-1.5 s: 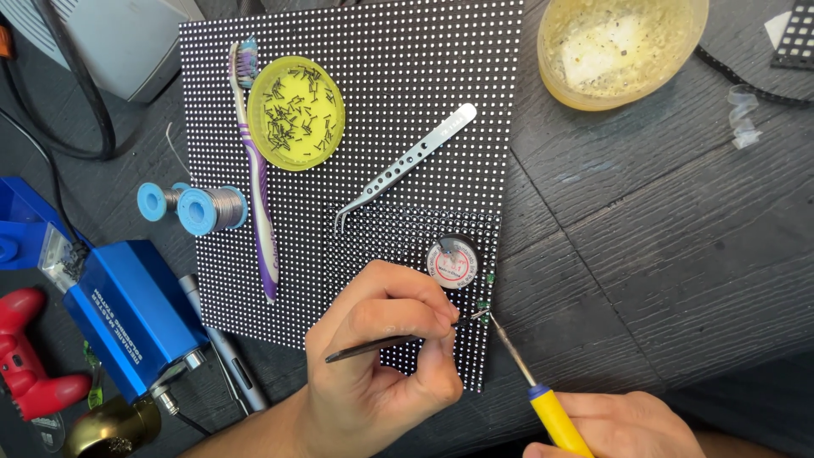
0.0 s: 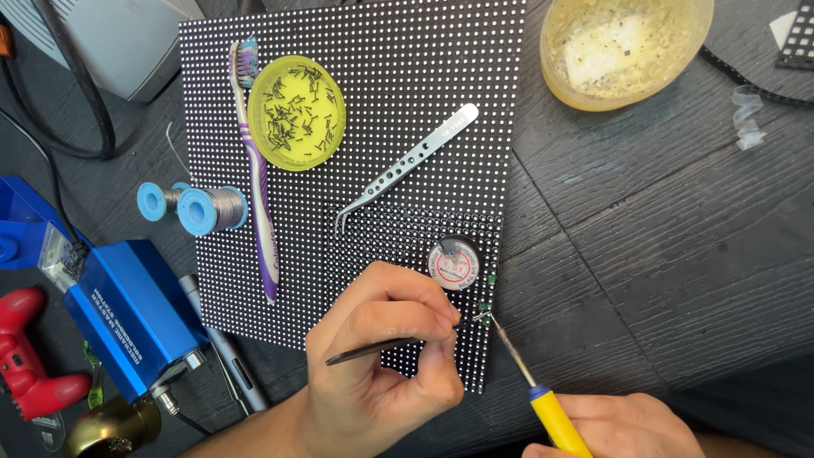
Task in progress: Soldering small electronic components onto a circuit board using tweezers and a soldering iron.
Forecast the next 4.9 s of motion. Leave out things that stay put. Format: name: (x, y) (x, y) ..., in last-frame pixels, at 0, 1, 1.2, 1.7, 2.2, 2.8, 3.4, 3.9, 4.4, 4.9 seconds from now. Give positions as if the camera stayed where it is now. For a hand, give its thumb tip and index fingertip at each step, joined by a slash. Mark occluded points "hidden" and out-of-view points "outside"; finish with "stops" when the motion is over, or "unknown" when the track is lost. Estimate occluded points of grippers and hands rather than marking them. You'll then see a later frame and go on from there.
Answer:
right hand: outside/(524, 445) outside/(525, 441) outside/(526, 443) outside/(525, 442) (561, 457)/(524, 439) (569, 457)/(531, 446) outside/(525, 442) outside/(522, 442) outside/(542, 433) outside/(530, 446)

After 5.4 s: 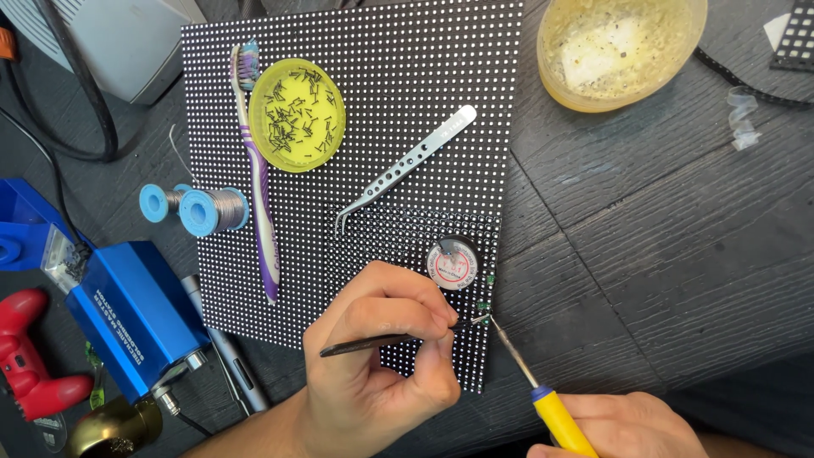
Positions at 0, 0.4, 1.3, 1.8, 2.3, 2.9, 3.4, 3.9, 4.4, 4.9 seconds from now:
yellow and blue soldering iron: (552, 408) (553, 408) (555, 409) (570, 425) outside (571, 454) (575, 440) (566, 416) (561, 404) (560, 404)
black tweezers: (398, 338) (398, 339) (398, 340) (348, 327) (336, 298) (331, 309) stops
larger blue spool of solder wire: (212, 211) (212, 211) (212, 211) (212, 211) (212, 211) (158, 254) (364, 445) (419, 402) (424, 387) (423, 382)
left hand: (444, 322)/(436, 329) (445, 324)/(437, 331) (442, 331)/(436, 329) (376, 403)/(369, 371) (307, 407)/(277, 378) (198, 260)/(140, 205) (406, 421)/(418, 402) (461, 343)/(479, 343) (455, 331)/(467, 331) (455, 327)/(465, 329)
right hand: outside/(526, 444) outside/(532, 434) outside/(551, 429) outside outside outside outside outside outside/(545, 446) outside/(544, 440)

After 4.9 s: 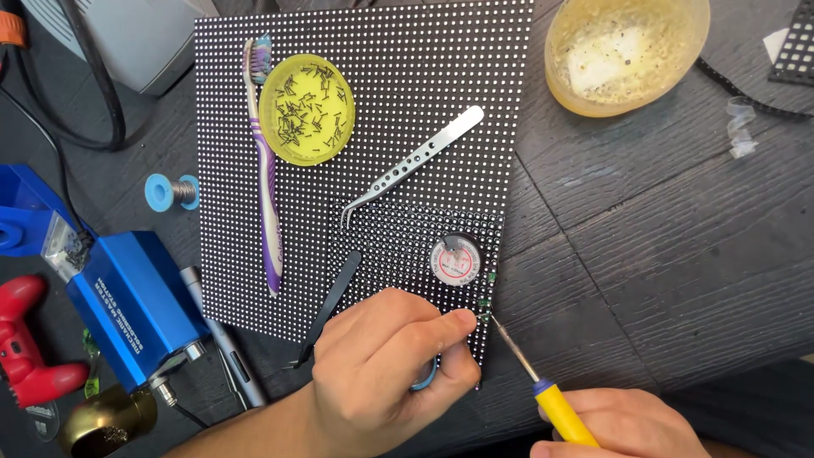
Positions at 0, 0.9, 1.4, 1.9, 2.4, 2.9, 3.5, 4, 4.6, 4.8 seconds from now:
black tweezers: (331, 303) (331, 303) (331, 303) (331, 303) (331, 303) (331, 303) (331, 299) (318, 374) (395, 327) (400, 328)
larger blue spool of solder wire: (424, 370) (426, 369) (425, 369) (422, 368) (270, 254) (213, 213) (220, 211) stops
left hand: (456, 319)/(466, 320) (462, 317)/(471, 316) (462, 318)/(472, 317) (456, 316)/(471, 319) (270, 270)/(267, 212) (224, 222)/(188, 192) (327, 354)/(301, 316) (354, 400)/(374, 364) (429, 329)/(420, 315) (436, 326)/(426, 313)
right hand: outside/(538, 437) outside/(541, 441) outside/(539, 442) outside/(539, 440) outside/(539, 442) outside/(537, 447) outside/(536, 449) outside/(544, 456) outside/(541, 438) outside/(539, 438)

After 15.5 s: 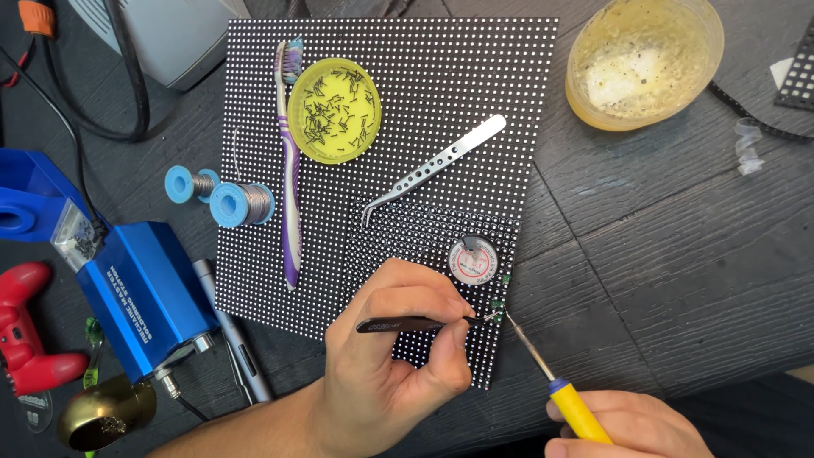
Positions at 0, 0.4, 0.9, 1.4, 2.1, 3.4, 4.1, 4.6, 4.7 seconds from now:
yellow and blue soldering iron: (571, 402) (569, 402) (573, 405) outside outside outside (598, 432) (577, 411) (573, 411)
black tweezers: (421, 323) (420, 324) (412, 324) hidden outside outside (404, 363) (418, 354) (417, 353)
right hand: outside/(551, 438) outside/(548, 439) outside/(557, 446) outside outside outside outside outside/(554, 455) outside/(553, 455)

